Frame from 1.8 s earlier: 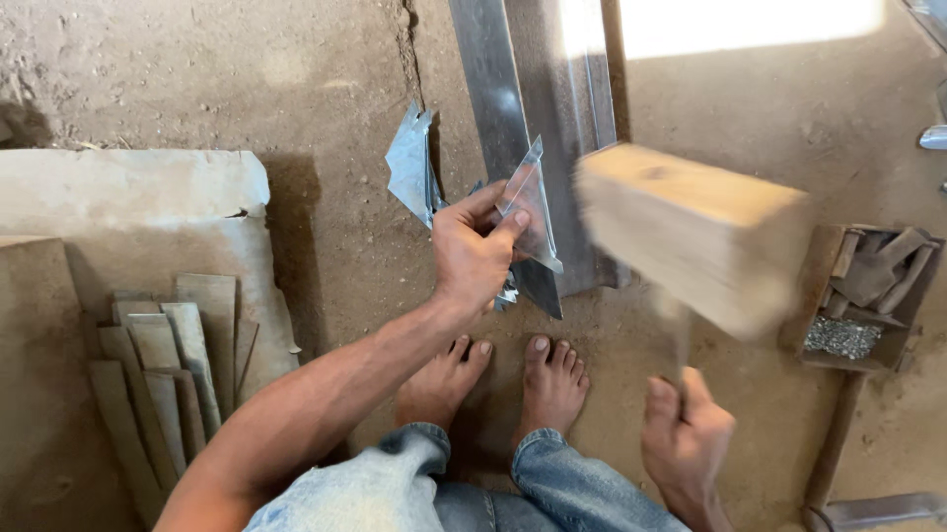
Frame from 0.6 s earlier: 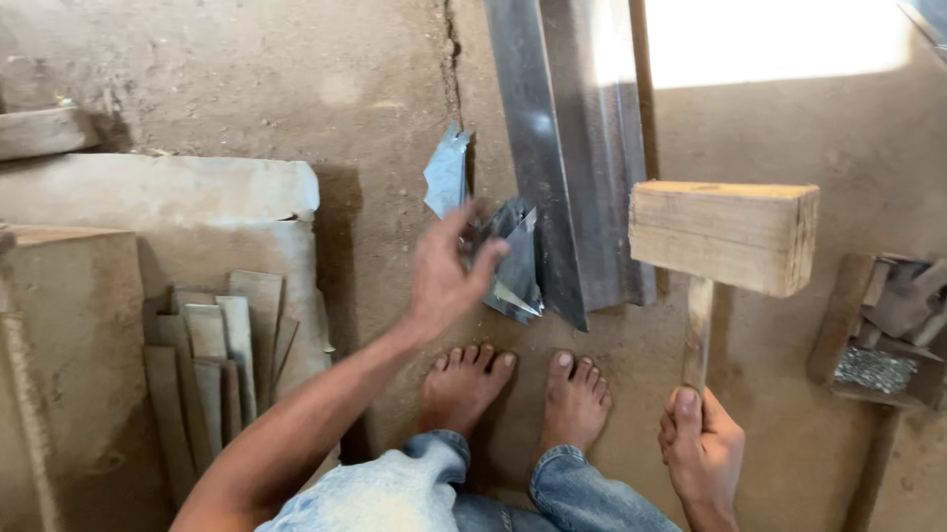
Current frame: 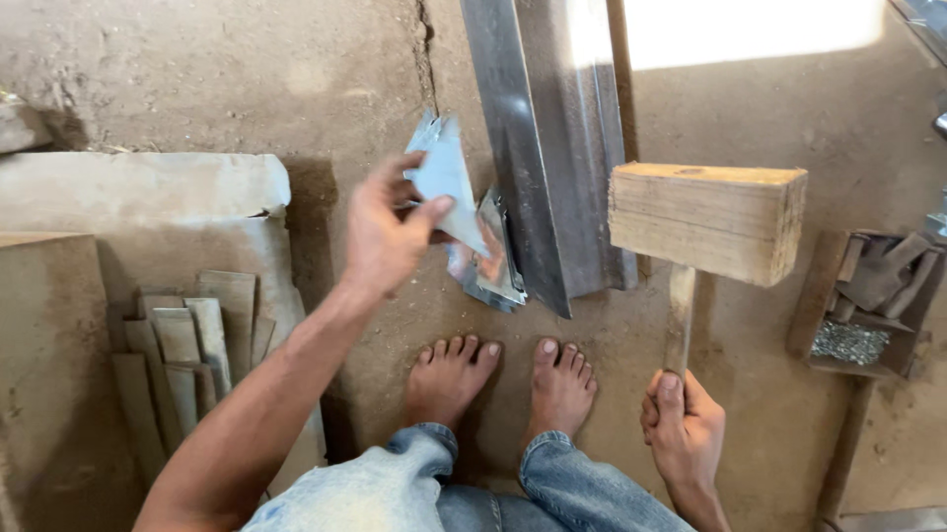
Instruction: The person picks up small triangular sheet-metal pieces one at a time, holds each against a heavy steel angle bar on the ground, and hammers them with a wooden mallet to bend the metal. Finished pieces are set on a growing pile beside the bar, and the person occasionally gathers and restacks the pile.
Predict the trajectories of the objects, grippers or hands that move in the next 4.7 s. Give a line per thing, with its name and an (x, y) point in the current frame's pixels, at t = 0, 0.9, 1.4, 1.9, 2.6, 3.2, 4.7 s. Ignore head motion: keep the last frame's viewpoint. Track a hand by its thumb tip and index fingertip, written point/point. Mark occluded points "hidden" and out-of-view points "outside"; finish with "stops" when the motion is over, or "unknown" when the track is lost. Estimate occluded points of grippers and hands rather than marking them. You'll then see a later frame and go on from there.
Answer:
wooden mallet: (704, 223) (831, 311) (632, 211) (783, 259) (706, 221) (720, 218) (810, 306)
triangular sheet-metal piece: (448, 185) (546, 200) (539, 194) (540, 202) (485, 256) hidden hidden
triangular sheet-metal piece: hidden (426, 163) (426, 163) (426, 163) (416, 173) (543, 211) (541, 210)
left hand: (446, 201)/(432, 161) (538, 211)/(536, 178) (534, 209)/(529, 177) (534, 212)/(535, 181) (421, 194)/(390, 163) (535, 221)/(538, 191) (535, 219)/(541, 189)
right hand: (670, 373)/(652, 396) (721, 409)/(699, 400) (648, 362)/(651, 376) (671, 357)/(662, 366) (676, 378)/(659, 401) (692, 378)/(674, 396) (696, 380)/(675, 390)

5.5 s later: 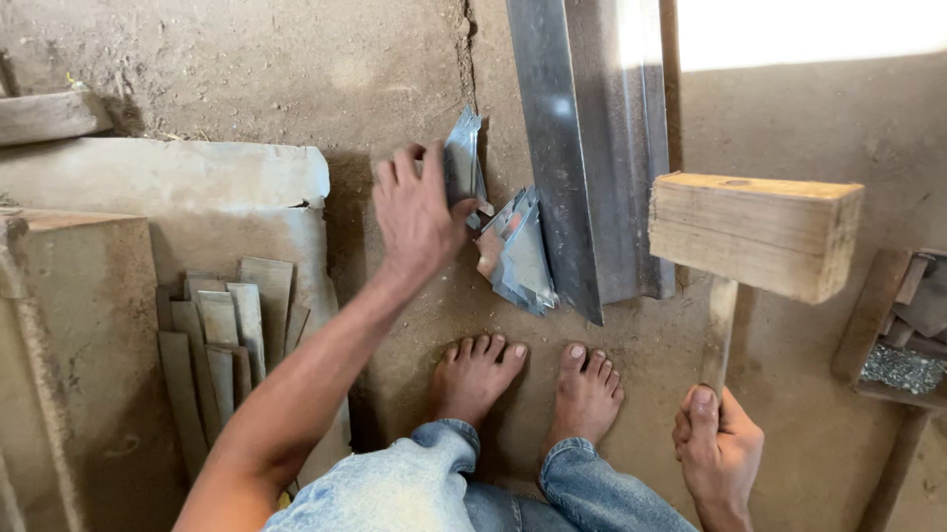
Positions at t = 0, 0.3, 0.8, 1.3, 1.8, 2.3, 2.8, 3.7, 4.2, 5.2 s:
wooden mallet: (753, 236) (763, 232) (716, 229) (702, 229) (897, 378) (762, 198) (800, 237) (721, 230) (886, 337) (893, 377)
triangular sheet-metal piece: (460, 160) (454, 166) (575, 212) (583, 210) (580, 208) (579, 213) (517, 261) hidden hidden hidden
triangular sheet-metal piece: hidden hidden (465, 162) (465, 162) (465, 162) (465, 162) (465, 162) (577, 211) (588, 206) (585, 203)
left hand: (480, 204)/(435, 143) (455, 188)/(422, 168) (565, 222)/(571, 200) (574, 217)/(580, 198) (574, 223)/(583, 207) (571, 222)/(578, 199) (504, 220)/(472, 170) (568, 223)/(573, 194) (575, 219)/(571, 185) (572, 221)/(581, 190)
right hand: (704, 389)/(686, 414) (707, 386)/(688, 409) (696, 385)/(681, 406) (697, 390)/(698, 396) (758, 434)/(735, 428) (706, 377)/(692, 393) (726, 394)/(703, 419) (699, 384)/(682, 410) (730, 409)/(715, 397) (720, 402)/(706, 406)

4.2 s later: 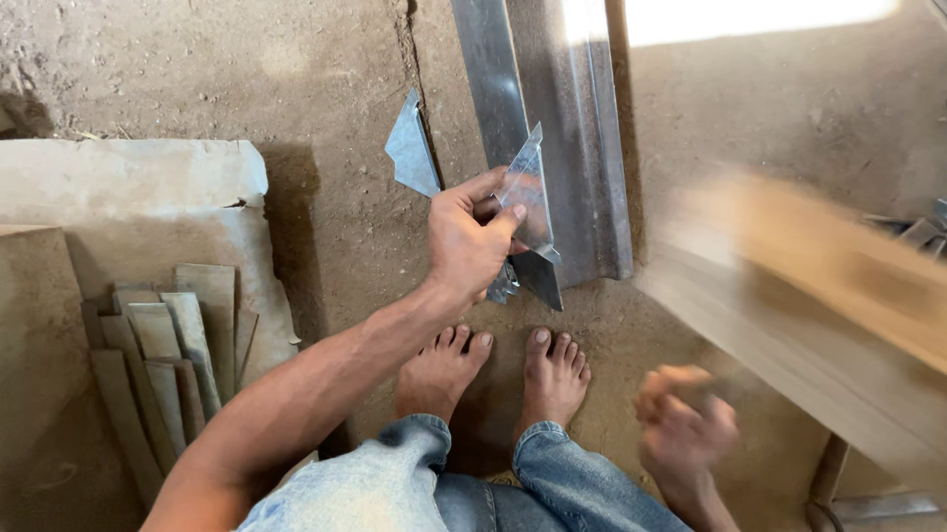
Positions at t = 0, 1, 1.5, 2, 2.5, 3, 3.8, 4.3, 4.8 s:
wooden mallet: (814, 310) (821, 349) (749, 193) (744, 207) (699, 213) (696, 214) (683, 204) (625, 198) (820, 280)
triangular sheet-metal piece: (528, 194) (522, 192) (520, 198) (441, 239) (441, 239) (441, 239) hidden hidden hidden
triangular sheet-metal piece: (410, 146) (410, 146) (410, 146) (410, 146) (379, 149) (366, 145) (516, 185) (516, 169) (517, 171)
left hand: (519, 207)/(514, 171) (516, 209)/(522, 176) (514, 211)/(520, 181) (457, 218)/(432, 173) (382, 155)/(345, 115) (371, 154)/(342, 128) (511, 192)/(519, 175) (516, 185)/(516, 156) (513, 190)/(511, 159)
right hand: (673, 390)/(661, 377) (665, 382)/(654, 386) (666, 359)/(651, 366) (672, 369)/(652, 389) (650, 369)/(632, 391) (650, 369)/(632, 389) (651, 358)/(636, 377) (647, 354)/(647, 359) (682, 382)/(666, 375)

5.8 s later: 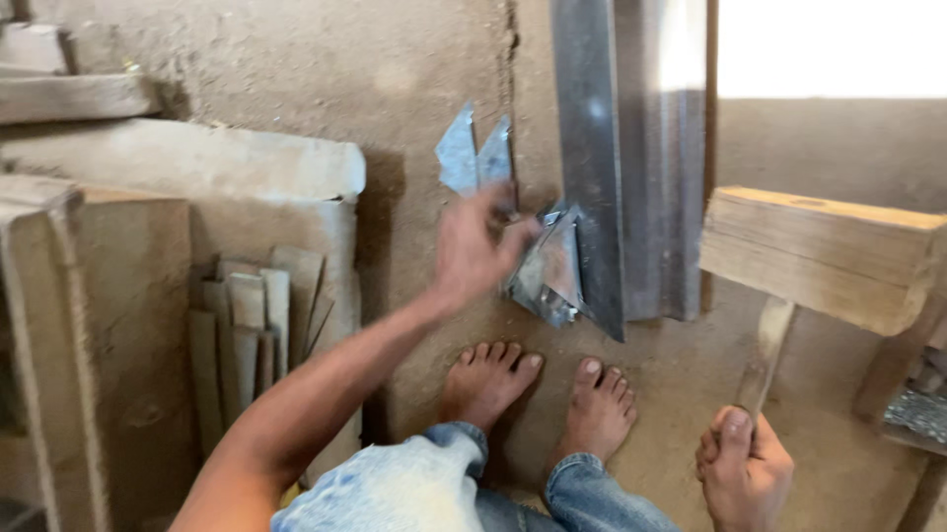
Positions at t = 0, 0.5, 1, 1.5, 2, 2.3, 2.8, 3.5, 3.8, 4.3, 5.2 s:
wooden mallet: (821, 257) (776, 266) (864, 277) outside (859, 383) (883, 401) (847, 239) (790, 263) (789, 273) (759, 265) (946, 414)
triangular sheet-metal piece: (457, 151) (468, 169) (607, 229) (616, 225) (608, 224) (607, 226) (606, 228) (507, 255) (507, 255) hidden hidden
triangular sheet-metal piece: (496, 157) (496, 157) (496, 157) (496, 157) (496, 157) (496, 157) (496, 157) (486, 169) (464, 160) (592, 230) (606, 222)
left hand: (539, 215)/(515, 171) (476, 173)/(447, 134) (598, 242)/(608, 222) (608, 241)/(615, 216) (601, 237)/(608, 215) (600, 241)/(611, 221) (604, 238)/(612, 219) (504, 201)/(460, 148) (463, 170)/(439, 141) (591, 243)/(590, 207) (606, 234)/(603, 201)
right hand: (737, 409)/(714, 426) (713, 419)/(692, 437) (758, 439)/(729, 440) outside/(827, 481) (708, 420)/(710, 423) (720, 425)/(720, 429) (734, 404)/(714, 412) (711, 423)/(687, 437) (711, 430)/(688, 442) (710, 422)/(688, 438) (776, 476)/(752, 450)

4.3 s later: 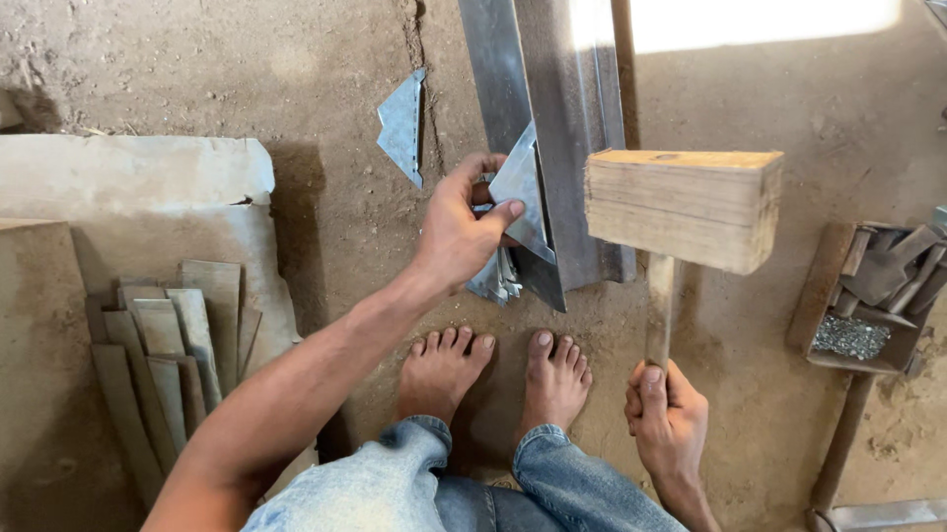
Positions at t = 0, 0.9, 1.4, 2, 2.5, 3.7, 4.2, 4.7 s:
wooden mallet: (682, 208) (849, 325) (643, 203) (618, 178) (697, 201) (665, 202) (655, 203) (858, 266)
triangular sheet-metal piece: (521, 192) (533, 183) (532, 182) (533, 182) (439, 225) hidden hidden hidden
perforated triangular sheet-metal piece: (402, 126) (402, 126) (402, 126) (402, 126) (394, 113) (514, 186) (515, 189) (532, 189)
left hand: (517, 205)/(512, 168) (531, 194)/(525, 161) (531, 196)/(529, 165) (530, 191)/(527, 162) (420, 159)/(363, 90) (503, 203)/(500, 189) (511, 202)/(510, 182) (524, 200)/(529, 177)
right hand: (652, 366)/(634, 385) (707, 408)/(687, 387) (653, 365)/(651, 377) (655, 340)/(650, 349) (652, 361)/(633, 381) (640, 360)/(625, 377) (641, 363)/(627, 380) (731, 424)/(697, 394)

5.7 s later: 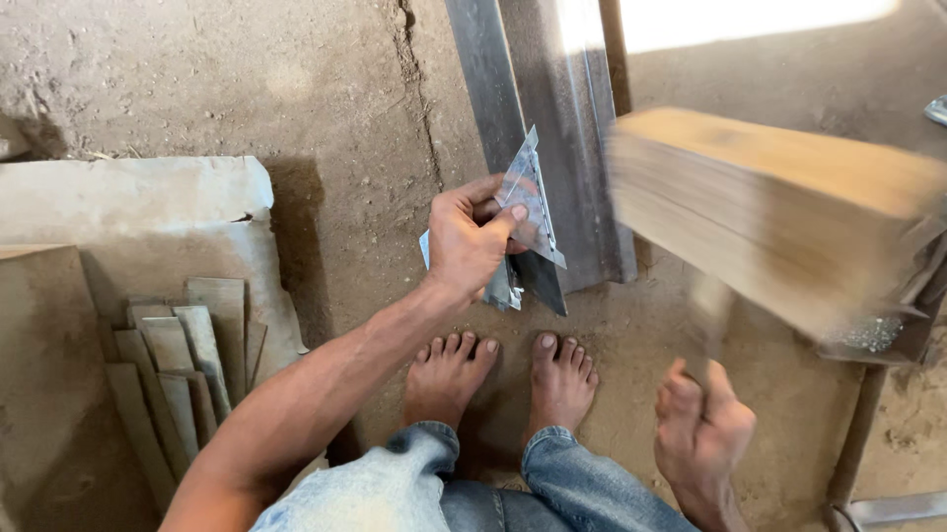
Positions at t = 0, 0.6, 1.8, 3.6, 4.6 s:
wooden mallet: (769, 219) (668, 200) (782, 247) (772, 244) (730, 220)
perforated triangular sheet-metal piece: (528, 197) (517, 219) hidden hidden hidden
pile of bent sheet-metal pieces: (500, 285) (500, 285) (509, 240) (517, 236) (485, 235)
left hand: (523, 208)/(532, 188) (514, 230)/(514, 203) (515, 276)/(538, 259) (561, 285)/(578, 263) (494, 246)/(500, 235)
right hand: (674, 373)/(660, 378) (659, 360)/(661, 367) (752, 344)/(809, 335) (738, 266)/(802, 244) (705, 242)/(757, 220)

